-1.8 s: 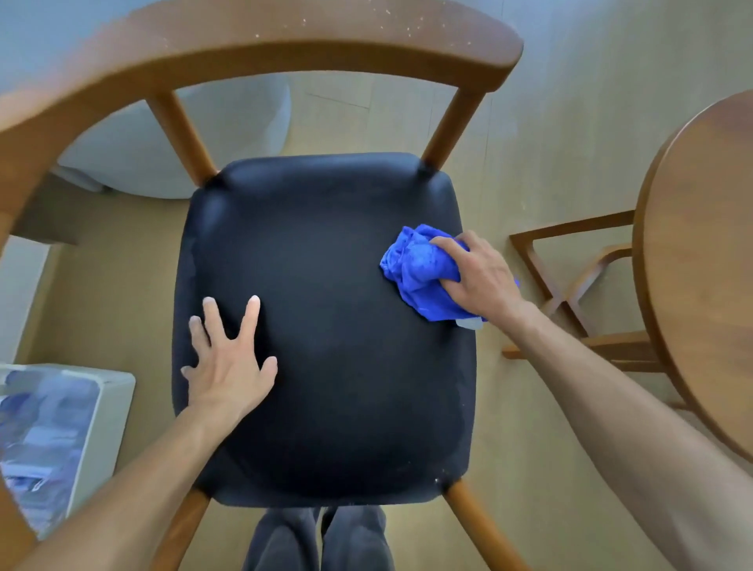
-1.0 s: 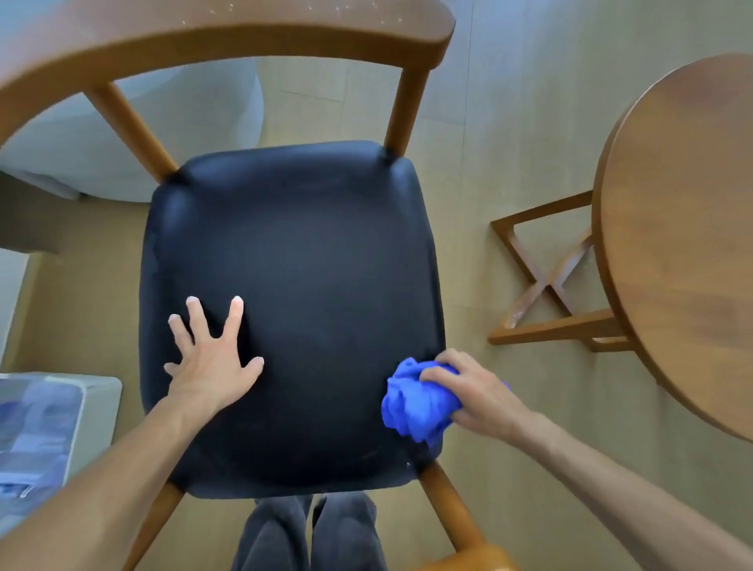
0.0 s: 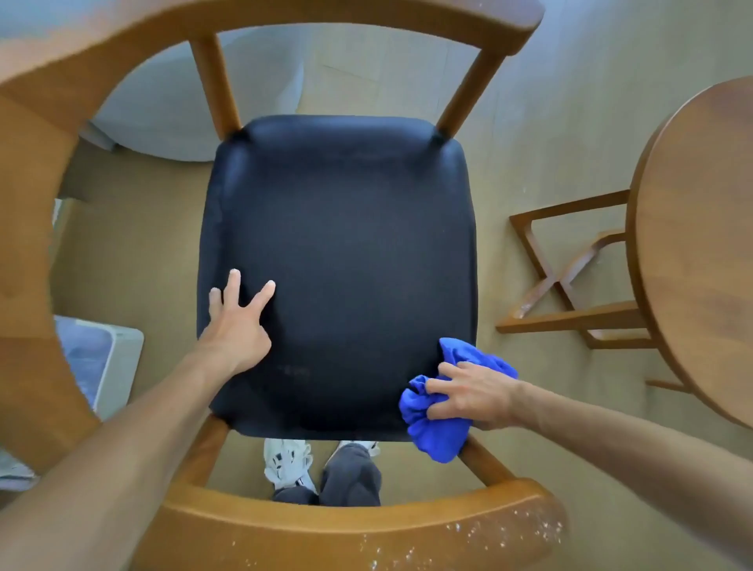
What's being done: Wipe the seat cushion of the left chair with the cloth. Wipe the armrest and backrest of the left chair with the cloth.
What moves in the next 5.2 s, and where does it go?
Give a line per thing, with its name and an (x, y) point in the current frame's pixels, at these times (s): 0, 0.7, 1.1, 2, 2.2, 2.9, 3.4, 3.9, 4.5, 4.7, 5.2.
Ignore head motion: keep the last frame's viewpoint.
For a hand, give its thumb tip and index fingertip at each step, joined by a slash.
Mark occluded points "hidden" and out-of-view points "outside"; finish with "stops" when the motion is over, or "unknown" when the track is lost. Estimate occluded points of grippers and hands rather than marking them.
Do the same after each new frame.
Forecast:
blue cleaning cloth: (447, 400) (180, 468) (140, 529) outside (517, 501) (464, 504) outside outside hidden hidden hidden
left hand: (245, 327)/(267, 277) (84, 352)/(102, 288) (57, 395)/(38, 376) (179, 446)/(181, 439) (189, 446)/(189, 429) (179, 446)/(190, 417) (157, 440)/(194, 435) outside unknown
right hand: (469, 408)/(440, 410) (106, 490)/(207, 424) outside/(136, 536) outside/(271, 568) (508, 558)/(533, 517) (448, 546)/(488, 520) outside/(229, 536) outside unknown

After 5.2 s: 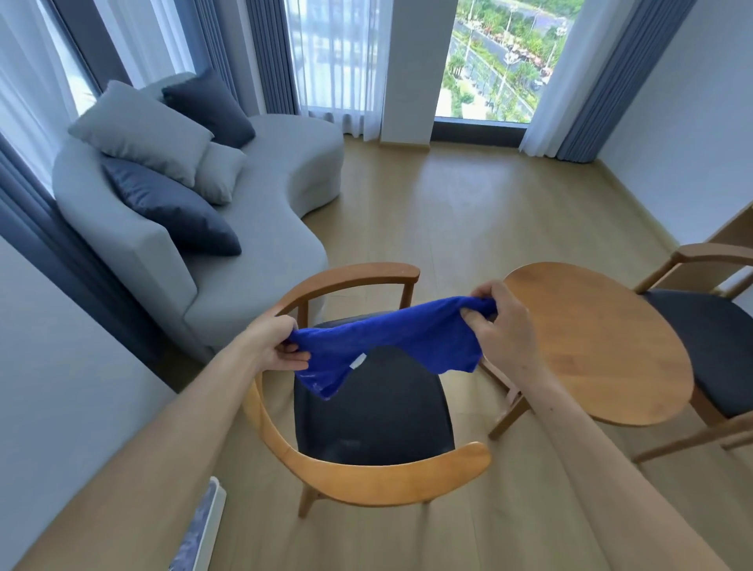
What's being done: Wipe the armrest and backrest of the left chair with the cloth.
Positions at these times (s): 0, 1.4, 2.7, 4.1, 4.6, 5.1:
blue cleaning cloth: (391, 339) (389, 331) (412, 352) (388, 322) (383, 312) (387, 353)
left hand: (292, 340)/(296, 336) (357, 274)/(356, 285) (341, 311)/(369, 306) (392, 317)/(401, 278) (375, 298)/(380, 271) (322, 338)/(317, 329)
right hand: (467, 310)/(468, 304) (457, 335)/(445, 313) (457, 313)/(428, 305) (391, 305)/(406, 265) (386, 325)/(387, 293) (394, 354)/(388, 341)

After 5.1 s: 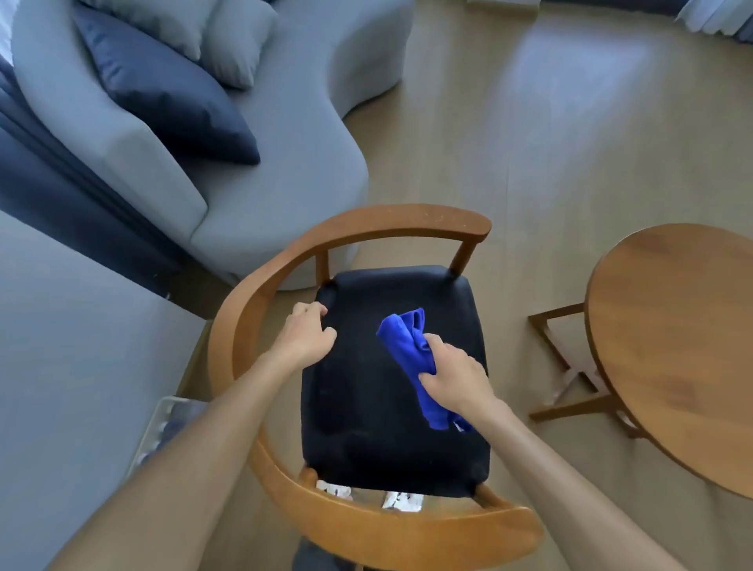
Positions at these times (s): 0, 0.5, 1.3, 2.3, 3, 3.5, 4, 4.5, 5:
blue cleaning cloth: (419, 365) (376, 371) (360, 367) (420, 450) (576, 444) (522, 443) (437, 362) (396, 310) (333, 312)
left hand: (329, 325)/(326, 308) (326, 352)/(325, 335) (323, 339)/(328, 323) (341, 358)/(343, 331) (357, 371)/(358, 339) (355, 373)/(357, 338) (353, 358)/(335, 328) (360, 373)/(326, 330) (359, 367)/(325, 331)
right hand: (428, 369)/(423, 345) (361, 413)/(373, 395) (353, 376)/(351, 355) (420, 458)/(401, 459) (558, 453)/(535, 451) (530, 457)/(508, 453) (421, 366)/(435, 344) (405, 318)/(394, 300) (332, 320)/(326, 306)

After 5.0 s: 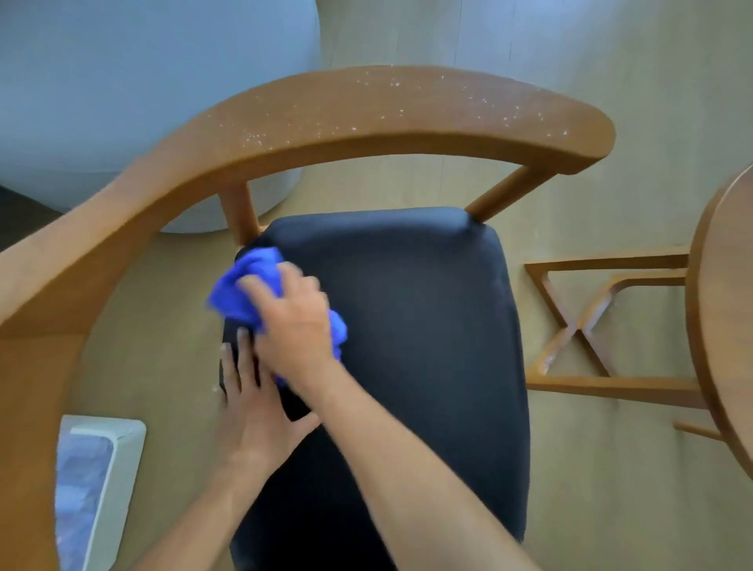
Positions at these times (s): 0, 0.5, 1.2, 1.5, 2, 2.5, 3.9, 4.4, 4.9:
blue cleaning cloth: (268, 306) (499, 299) (265, 313) (321, 532) (419, 359) (52, 141) (569, 116) (595, 128) (408, 248)
left hand: (326, 403)/(256, 337) (330, 409)/(267, 348) (185, 370)/(186, 357) (187, 357)/(170, 338) (284, 411)/(273, 342) (219, 350)/(207, 302) (212, 199)/(150, 103) (219, 203)/(156, 108) (347, 169)/(323, 71)
right hand: (269, 323)/(253, 293) (507, 292)/(512, 259) (259, 335)/(243, 298) outside (420, 374)/(411, 330) (76, 191)/(22, 73) (551, 112)/(577, 70) (601, 125)/(612, 72) (398, 246)/(406, 206)

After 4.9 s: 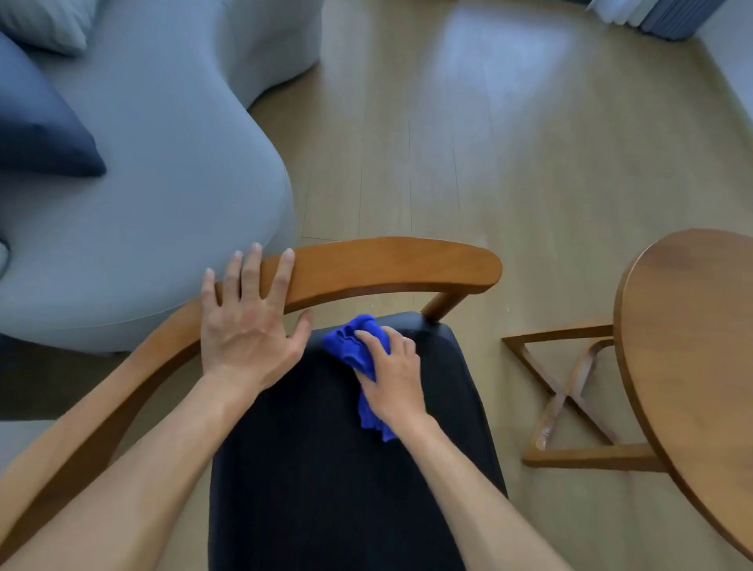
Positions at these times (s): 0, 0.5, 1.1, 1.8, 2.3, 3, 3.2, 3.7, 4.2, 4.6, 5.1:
blue cleaning cloth: (367, 363) (426, 350) (317, 392) (411, 436) (370, 409) (287, 461) (328, 416) (321, 431) (261, 415) (275, 530) (233, 429)
left hand: (305, 315)/(281, 254) (296, 302)/(275, 250) (292, 306)/(278, 254) (265, 402)/(279, 343) (285, 559)/(218, 496) (266, 562)/(215, 526) (236, 507)/(206, 485) (360, 422)/(321, 385) (272, 430)/(272, 386) (284, 513)/(278, 473) (240, 425)/(226, 392)
right hand: (358, 362)/(361, 328) (432, 348)/(424, 316) (304, 412)/(305, 371) (417, 463)/(405, 421) (382, 421)/(360, 380) (308, 471)/(266, 471) (316, 420)/(325, 376) (398, 434)/(409, 398) stops

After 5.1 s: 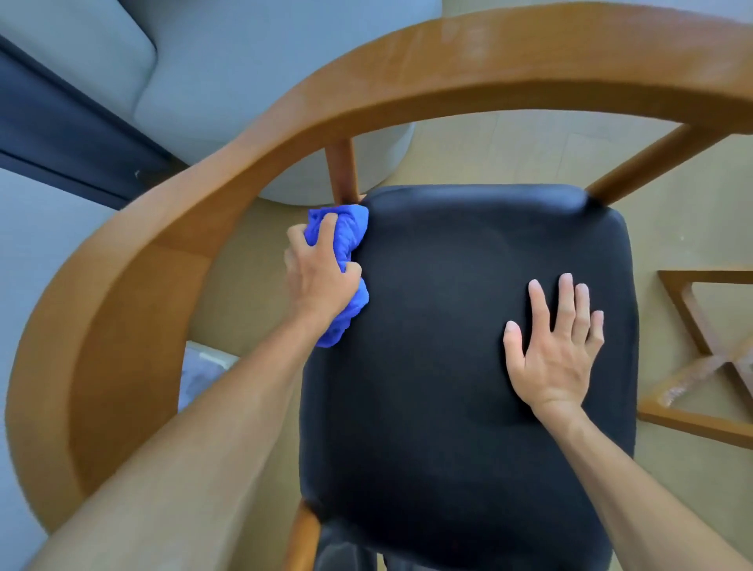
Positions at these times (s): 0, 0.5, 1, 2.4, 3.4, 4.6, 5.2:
blue cleaning cloth: (338, 265) (336, 496) (438, 330) (535, 434) (516, 380) (639, 392) outside
left hand: (345, 263)/(335, 226) (339, 473)/(298, 459) (476, 350)/(450, 297) (418, 382)/(397, 305) stops
right hand: (518, 321)/(543, 284) (517, 322)/(540, 285) (537, 315)/(548, 283) (557, 430)/(504, 407) (522, 401)/(501, 352) (653, 402)/(645, 356) outside

